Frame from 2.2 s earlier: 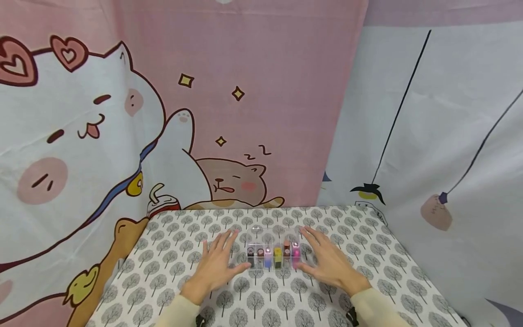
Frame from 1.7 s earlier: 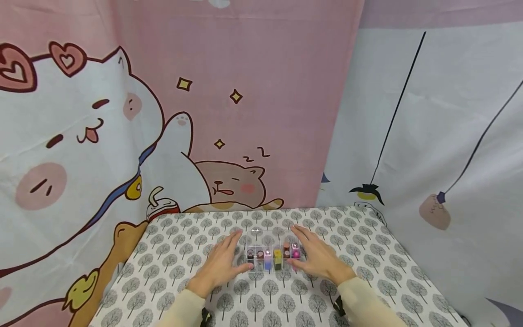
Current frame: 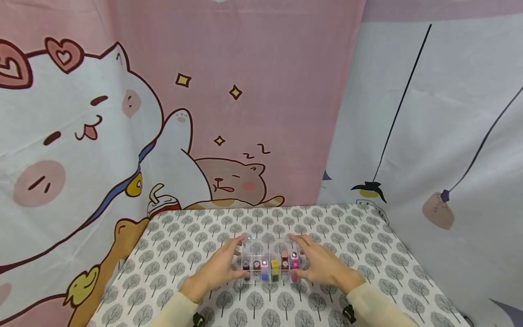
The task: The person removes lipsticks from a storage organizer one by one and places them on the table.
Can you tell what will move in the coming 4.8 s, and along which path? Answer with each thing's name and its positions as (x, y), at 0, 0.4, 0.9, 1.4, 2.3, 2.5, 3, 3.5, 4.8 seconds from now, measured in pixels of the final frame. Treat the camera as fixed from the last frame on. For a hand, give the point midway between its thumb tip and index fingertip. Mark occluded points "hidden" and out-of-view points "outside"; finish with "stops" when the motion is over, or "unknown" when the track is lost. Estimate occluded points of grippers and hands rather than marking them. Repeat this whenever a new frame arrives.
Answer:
tan brown lipstick: (284, 256) (285, 260) (285, 260) (285, 260) (285, 260) (285, 260) (286, 259) (287, 258) (291, 238)
right hand: (296, 254) (297, 258) (296, 258) (293, 254) (288, 261) (286, 263) (288, 263) (288, 262) (297, 232)

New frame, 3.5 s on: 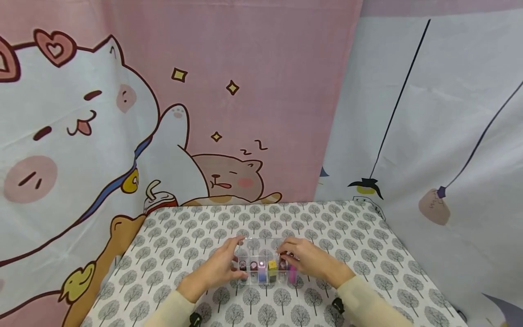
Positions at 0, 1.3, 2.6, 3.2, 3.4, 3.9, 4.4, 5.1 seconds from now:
tan brown lipstick: (284, 254) (287, 235) (313, 228) stops
right hand: (285, 258) (293, 229) (318, 222) (321, 226) (321, 226) (321, 227) (321, 226) (317, 225)

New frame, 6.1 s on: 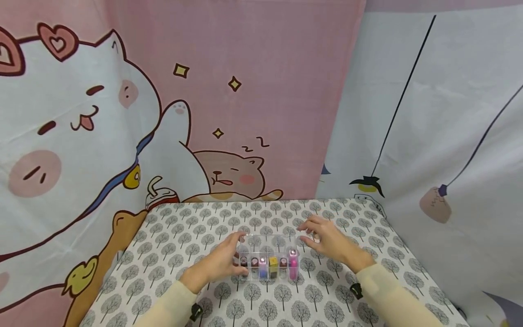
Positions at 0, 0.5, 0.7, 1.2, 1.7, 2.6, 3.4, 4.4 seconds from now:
pink-and-blue gradient lipstick: (293, 255) (293, 255) (293, 255) (293, 255) (293, 255) (292, 255) (293, 243) (310, 227)
right hand: (305, 236) (298, 247) (297, 249) (297, 253) (296, 255) (296, 251) (299, 237) (317, 220)

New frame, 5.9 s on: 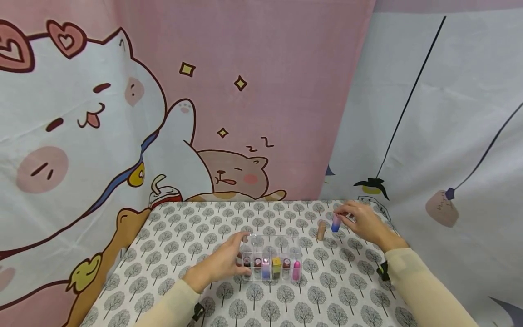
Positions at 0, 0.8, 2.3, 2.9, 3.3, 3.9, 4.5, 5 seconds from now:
pink-and-blue gradient lipstick: (336, 223) (336, 228) (332, 231) stops
right hand: (343, 217) (343, 221) (340, 226) (340, 225) (340, 226) (337, 228) (328, 234) (320, 240)

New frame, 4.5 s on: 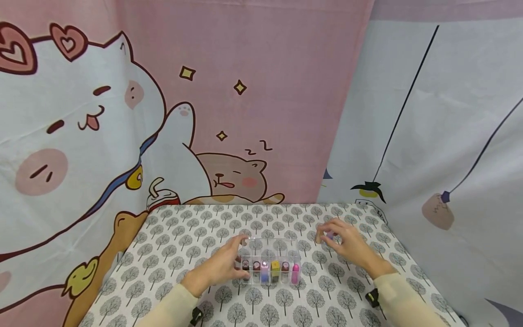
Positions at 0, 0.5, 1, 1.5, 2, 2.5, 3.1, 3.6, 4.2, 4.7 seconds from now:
right hand: (327, 237) (319, 242) (312, 251) (305, 262) (303, 269) (302, 269) (301, 270) (301, 270) (301, 267) (302, 263)

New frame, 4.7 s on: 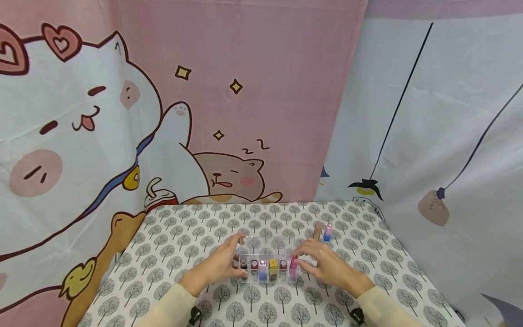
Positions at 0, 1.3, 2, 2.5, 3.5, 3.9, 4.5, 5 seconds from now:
hot pink lipstick: (293, 266) (299, 251) (309, 240) (319, 238) (340, 232) (343, 231) (341, 231) (339, 232)
right hand: (300, 261) (307, 247) (318, 237) (328, 233) (349, 226) (352, 225) (351, 225) (347, 225)

